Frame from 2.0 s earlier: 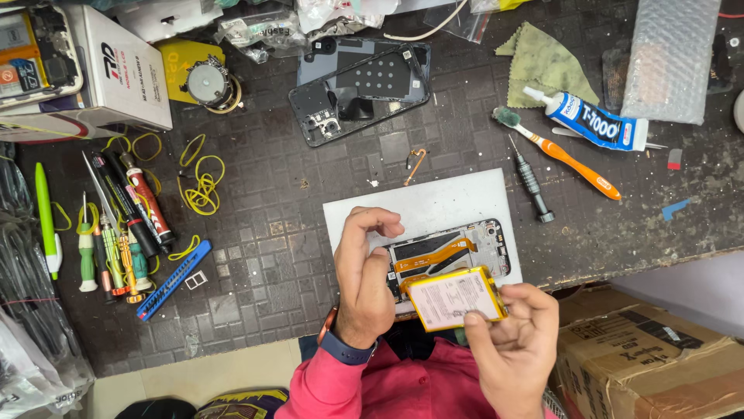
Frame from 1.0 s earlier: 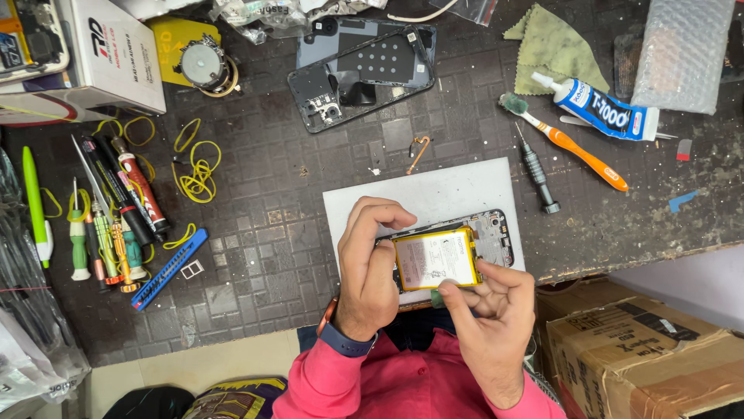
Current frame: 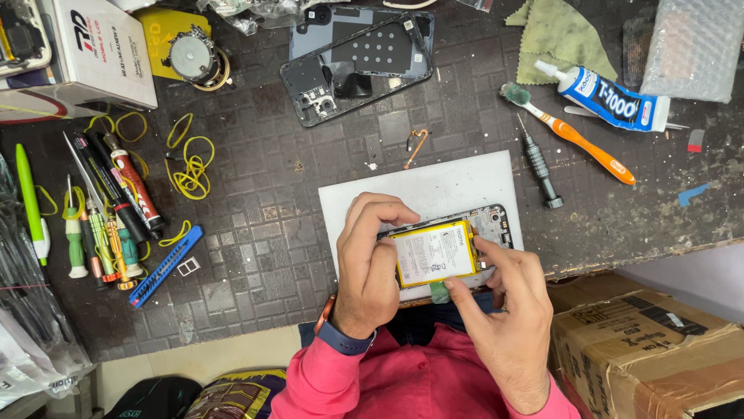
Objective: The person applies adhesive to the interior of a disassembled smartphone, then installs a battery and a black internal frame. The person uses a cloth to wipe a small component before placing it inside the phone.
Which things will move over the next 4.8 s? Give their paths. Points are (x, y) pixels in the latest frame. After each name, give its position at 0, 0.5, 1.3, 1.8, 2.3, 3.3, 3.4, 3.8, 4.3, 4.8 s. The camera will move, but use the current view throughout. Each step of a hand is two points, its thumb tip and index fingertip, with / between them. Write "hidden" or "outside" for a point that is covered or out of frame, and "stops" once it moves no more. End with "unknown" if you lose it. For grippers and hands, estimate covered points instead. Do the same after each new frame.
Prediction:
yellow-edged phone battery: (434, 253) (431, 263) (663, 223) (646, 212) stops
blue T-7000 glue tube: (615, 100) (615, 100) (615, 100) (615, 100) (608, 99) (507, 234) (499, 238) (625, 242) (468, 245) (447, 221)
small white glue cap: (546, 68) (546, 68) (546, 68) (546, 68) (542, 68) (397, 244) (395, 253) (338, 230) (340, 224) (337, 223)
left hand: (385, 247)/(406, 220) (383, 248)/(404, 221) (377, 246)/(396, 220) (379, 248)/(400, 221) (377, 246)/(399, 221) (400, 240)/(406, 230) (407, 241)/(406, 238) (314, 222)/(349, 236) (322, 216)/(353, 229) (316, 218)/(352, 228)
right hand: (452, 282)/(478, 239) (451, 287)/(475, 283) (687, 249)/(724, 250) (668, 190)/(688, 163) (608, 130)/(636, 102) (531, 224)/(505, 206) (528, 228)/(499, 214) (639, 223)/(616, 213) (482, 236)/(464, 223) (470, 219)/(450, 205)

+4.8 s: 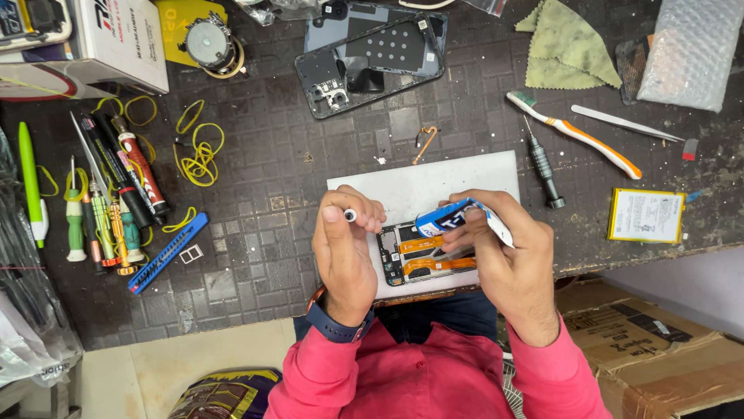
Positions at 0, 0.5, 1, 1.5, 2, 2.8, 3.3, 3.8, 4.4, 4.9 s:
blue T-7000 glue tube: (460, 215) (469, 214) (490, 210) (505, 208) (510, 208) (495, 262) (487, 293) (479, 283) (496, 277) (508, 276)
right hand: (477, 216)/(458, 201) (493, 218)/(469, 197) (509, 208)/(490, 192) (523, 203)/(505, 190) (529, 199)/(517, 190) (676, 248)/(668, 231) (500, 297)/(500, 279) (493, 285)/(492, 268) (509, 278)/(508, 263) (525, 273)/(523, 260)

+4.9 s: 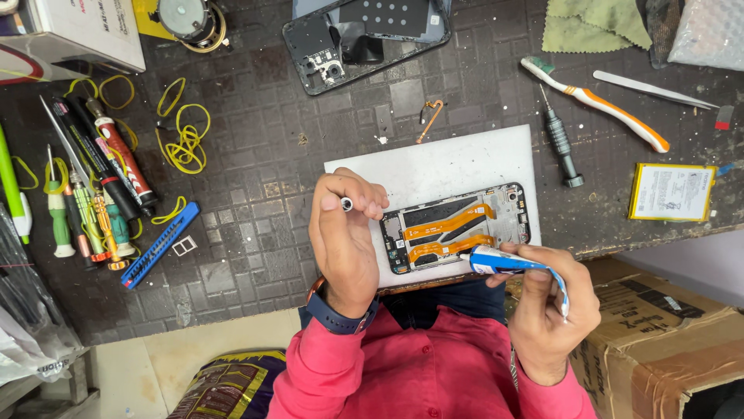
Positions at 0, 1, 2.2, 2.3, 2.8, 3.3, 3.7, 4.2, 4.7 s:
blue T-7000 glue tube: (517, 264) (606, 279) (472, 237) (474, 237) (496, 231) (507, 230) (516, 229) (530, 225) (546, 219)
right hand: (535, 260)/(533, 246) (616, 284)/(604, 267) (484, 226)/(481, 217) (484, 225)/(483, 216) (512, 222)/(505, 214) (523, 221)/(521, 216) (533, 216)/(532, 214) (548, 213)/(545, 209) (574, 216)/(571, 210)

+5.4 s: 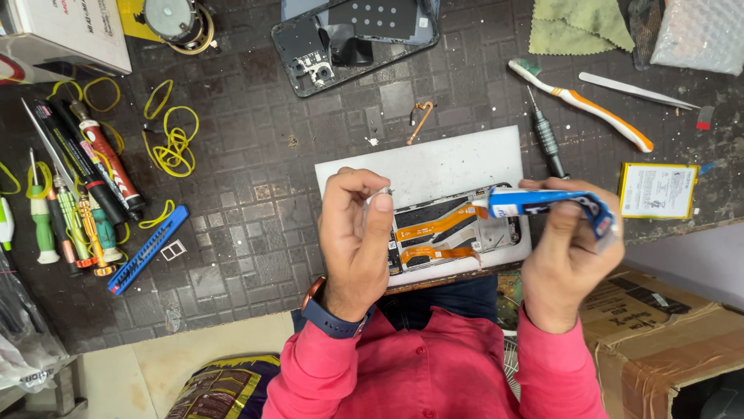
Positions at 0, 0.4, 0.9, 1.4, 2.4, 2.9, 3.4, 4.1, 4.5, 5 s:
yellow-edged phone battery: (658, 191) (658, 191) (658, 191) (658, 191) (658, 191) (658, 191) (658, 191) (658, 191) (658, 191) (676, 243)
blue T-7000 glue tube: (549, 204) (534, 198) (541, 197) (586, 209) (565, 207) (556, 219) (675, 176) (701, 121) stops
small white glue cap: (381, 193) (389, 193) (391, 195) (446, 208) (449, 210) (453, 218) (585, 154) (637, 106) stops
left hand: (387, 199)/(382, 184) (393, 198)/(390, 186) (396, 199)/(395, 184) (448, 220)/(448, 200) (451, 222)/(448, 205) (455, 228)/(451, 213) (447, 214)/(435, 193) (411, 206)/(427, 194) (399, 198)/(421, 195) (387, 202)/(419, 197)
right hand: (569, 203)/(561, 193) (550, 192)/(545, 185) (565, 192)/(560, 185) (594, 207)/(571, 187) (571, 207)/(535, 216) (553, 224)/(549, 201) (681, 182)/(668, 164) (697, 204)/outside (643, 223)/(689, 163) (674, 259)/(688, 263)

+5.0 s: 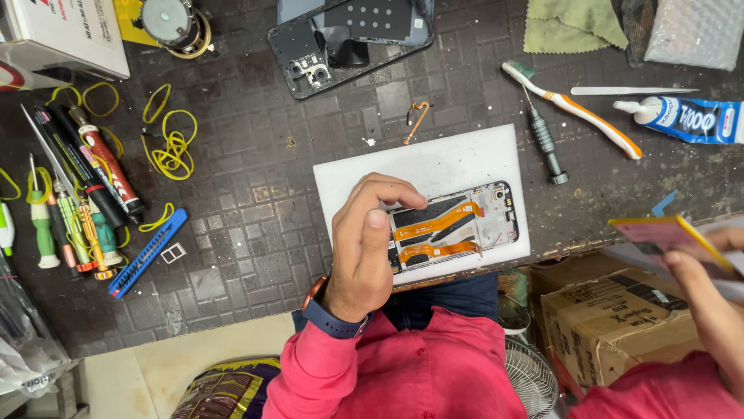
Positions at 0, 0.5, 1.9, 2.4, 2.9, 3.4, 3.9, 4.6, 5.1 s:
yellow-edged phone battery: (674, 242) (437, 295) (433, 235) (447, 229) stops
left hand: (379, 208)/(413, 202) (358, 212)/(406, 206) (359, 206)/(404, 204) (402, 204)/(409, 203) (426, 216)/(416, 203) (427, 211)/(420, 203) (443, 244)/(450, 205) (444, 248)/(454, 207) (448, 232)/(451, 204)
right hand: (674, 258)/(688, 261) (454, 306)/(452, 262) (462, 235)/(483, 198) (520, 240)/(532, 219) (479, 271)/(499, 231) (449, 293)/(456, 235) (449, 295)/(459, 234) (446, 285)/(447, 251) (445, 284)/(448, 249)

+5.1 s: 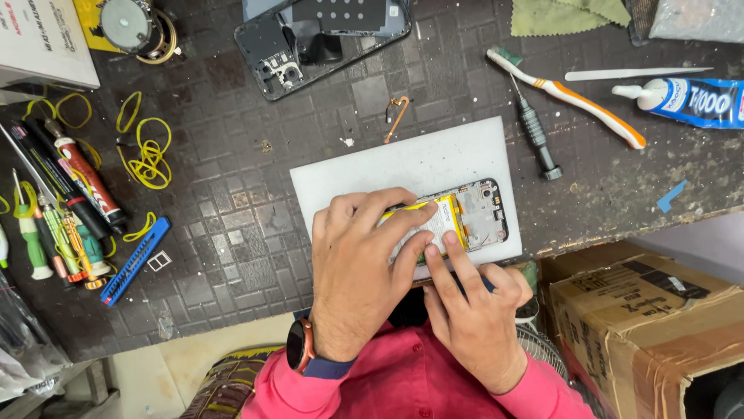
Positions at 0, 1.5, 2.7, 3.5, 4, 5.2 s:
small black camera module: hidden hidden hidden hidden (335, 125) (463, 307)
left hand: (425, 238)/(427, 209) (360, 205)/(348, 179) (302, 69)/(283, 42) (309, 66)/(301, 60) (328, 136)/(325, 125) (460, 332)/(457, 309)
right hand: (431, 288)/(431, 253) (431, 283)/(430, 255) (435, 278)/(432, 252) (434, 280)/(430, 254) (441, 301)/(450, 262) (482, 297)/(481, 309)

